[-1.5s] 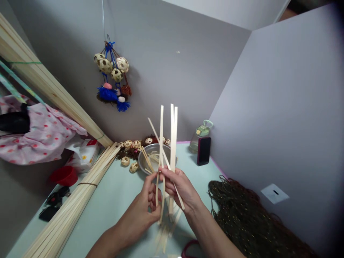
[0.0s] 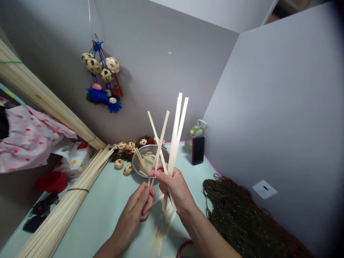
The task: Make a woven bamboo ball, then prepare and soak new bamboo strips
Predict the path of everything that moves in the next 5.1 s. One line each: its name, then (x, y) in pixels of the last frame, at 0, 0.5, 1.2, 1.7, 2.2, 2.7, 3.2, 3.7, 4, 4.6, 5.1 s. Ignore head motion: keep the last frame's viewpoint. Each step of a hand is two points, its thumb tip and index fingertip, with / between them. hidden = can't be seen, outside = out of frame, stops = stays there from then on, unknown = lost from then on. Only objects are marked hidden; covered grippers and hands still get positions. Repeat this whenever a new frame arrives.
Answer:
bunch of wide bamboo strips: (174, 149) (238, 137) (173, 140) (156, 128) (115, 144) (74, 182) (144, 143) (150, 144) (149, 145) (139, 155) (137, 156)
bunch of thin split bamboo strips: (158, 154) (173, 172) (154, 144) (135, 150) (153, 139) (164, 146) (139, 147) stops
left hand: (151, 186)/(156, 195) (138, 199)/(133, 211) (158, 201)/(153, 204) (140, 187)/(135, 193) (142, 192)/(137, 197) (142, 190)/(139, 194) (137, 187)/(133, 189) (139, 189)/(134, 193) (139, 188)/(137, 192) (139, 189)/(139, 191) (136, 189)/(133, 195)
right hand: (154, 170)/(153, 169) (216, 143)/(208, 144) (156, 172)/(141, 181) (140, 189)/(144, 194) (143, 193)/(144, 197) (147, 196)/(143, 197) (139, 193)/(143, 196) (142, 188)/(150, 193) (139, 191)/(144, 195) (139, 201)/(143, 203) (138, 196)/(144, 202)

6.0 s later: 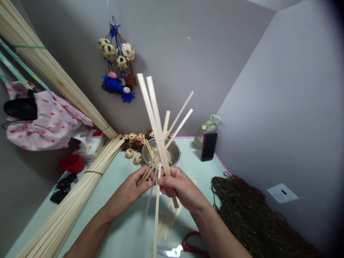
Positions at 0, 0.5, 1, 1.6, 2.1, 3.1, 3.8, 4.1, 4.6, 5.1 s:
bunch of wide bamboo strips: (161, 143) (166, 146) (174, 146) (227, 126) (178, 138) (158, 138) (143, 137) (142, 135) (144, 133) (145, 137)
bunch of thin split bamboo strips: (162, 147) (149, 149) (152, 159) (134, 156) (149, 163) (142, 152) (152, 149) (154, 147) (153, 143) (145, 147)
left hand: (155, 179)/(152, 182) (147, 170)/(145, 177) (151, 171)/(151, 179) (138, 162)/(140, 171) (154, 171)/(155, 181) (152, 170)/(151, 172) (154, 179)/(149, 182) (153, 178)/(149, 182) (152, 178)/(148, 182) (148, 176)/(146, 179)
right hand: (158, 181)/(161, 185) (162, 186)/(166, 189) (162, 165)/(163, 174) (194, 156)/(195, 164) (172, 156)/(166, 160) (159, 167)/(158, 170) (153, 179)/(156, 184) (153, 178)/(157, 184) (153, 178)/(156, 183) (152, 179)/(155, 182)

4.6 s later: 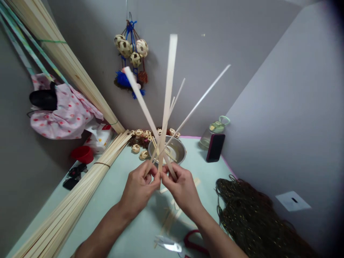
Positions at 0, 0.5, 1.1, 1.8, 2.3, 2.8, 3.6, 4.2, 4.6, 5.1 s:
bunch of wide bamboo strips: (154, 129) (154, 133) (153, 135) (160, 135) (153, 135) (146, 138) (146, 135) (165, 137) (177, 140) (154, 138)
bunch of thin split bamboo strips: (161, 140) (154, 143) (164, 145) (173, 144) (164, 141) (175, 148) (160, 138) (156, 141) (165, 149) (151, 140)
left hand: (159, 174)/(155, 177) (156, 171)/(153, 174) (160, 175)/(156, 178) (162, 177)/(159, 180) (162, 172)/(158, 175) (161, 177)/(154, 181) (160, 170)/(154, 176) (159, 176)/(150, 182) (163, 182)/(152, 188) (156, 168)/(151, 173)
right hand: (160, 174)/(163, 179) (160, 174)/(162, 177) (161, 177)/(165, 180) (163, 179)/(168, 181) (162, 176)/(165, 179) (160, 177)/(165, 181) (157, 179)/(162, 183) (161, 169)/(165, 172) (167, 164)/(169, 169) (153, 181)/(160, 182)

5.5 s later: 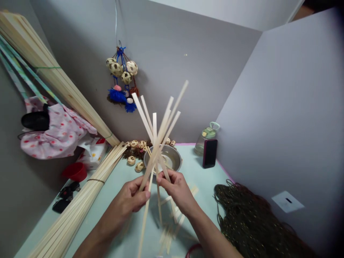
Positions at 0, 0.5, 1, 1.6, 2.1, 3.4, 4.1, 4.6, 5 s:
bunch of wide bamboo strips: (157, 149) (165, 143) (170, 139) (216, 133) (216, 138) (248, 136) (208, 127) (191, 137) (192, 147)
bunch of thin split bamboo strips: (154, 158) (156, 170) (151, 162) (166, 171) (149, 172) (182, 186) (167, 178) (166, 188) (147, 175)
left hand: (154, 189)/(149, 195) (160, 188)/(158, 190) (155, 190)/(156, 193) (166, 200)/(167, 207) (157, 182)/(158, 189) (175, 212)/(162, 220) (167, 200)/(168, 189) (172, 199)/(169, 210) (156, 180)/(159, 192)
right hand: (156, 178)/(159, 185) (161, 174)/(163, 181) (167, 169)/(169, 169) (189, 159)/(186, 158) (192, 155)/(188, 156) (222, 150)/(218, 152) (192, 160)/(188, 168) (180, 163)/(175, 166) (182, 160)/(172, 164)

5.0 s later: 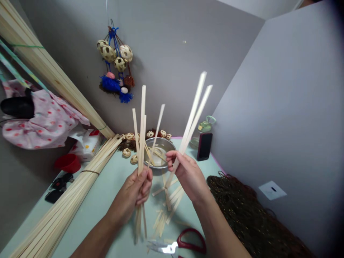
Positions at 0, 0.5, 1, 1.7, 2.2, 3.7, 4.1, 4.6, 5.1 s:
bunch of wide bamboo strips: (187, 138) (175, 141) (157, 150) (154, 148) (153, 150) (151, 153) stops
bunch of thin split bamboo strips: (141, 165) (145, 159) (130, 153) (128, 151) (125, 148) stops
left hand: (151, 170)/(153, 182) (162, 182)/(159, 178) (150, 173)/(146, 176) (146, 171)/(142, 174) (147, 171)/(142, 173) (146, 173)/(141, 174) stops
right hand: (177, 151)/(167, 154) (157, 164)/(149, 170) (196, 145)/(214, 140) (195, 148)/(209, 143) (198, 157)/(208, 151) (205, 156)/(210, 147) (204, 157)/(208, 149) (214, 156)/(216, 152) (209, 159)/(212, 152)

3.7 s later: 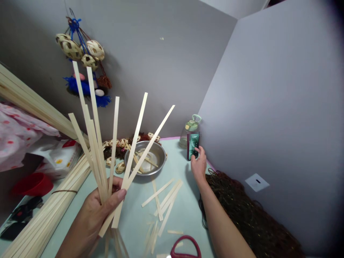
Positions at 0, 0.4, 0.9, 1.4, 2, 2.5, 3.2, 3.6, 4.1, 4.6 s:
bunch of wide bamboo strips: (133, 162) (134, 162) (134, 162) (134, 163) (134, 163) (135, 164) (134, 164) (134, 164) (142, 164) (151, 154)
bunch of thin split bamboo strips: (99, 159) (99, 159) (98, 160) (100, 160) (100, 160) (100, 159) (98, 160) (98, 160) (112, 164) (113, 165)
left hand: (126, 188)/(123, 188) (126, 187)/(123, 189) (126, 188)/(122, 190) (125, 190)/(123, 190) (126, 190)/(122, 189) (125, 191)/(122, 189) (123, 191)/(121, 192) (124, 191)/(122, 192) (136, 190)/(133, 195) (138, 188)/(136, 191)
right hand: (194, 156)/(198, 146) (193, 157)/(197, 147) (202, 155)/(204, 150) (198, 158)/(201, 150) (195, 155)/(199, 144) (194, 155)/(198, 144) (196, 157)/(197, 146) (196, 156)/(197, 148) (157, 166)/(151, 161) (145, 170)/(141, 174)

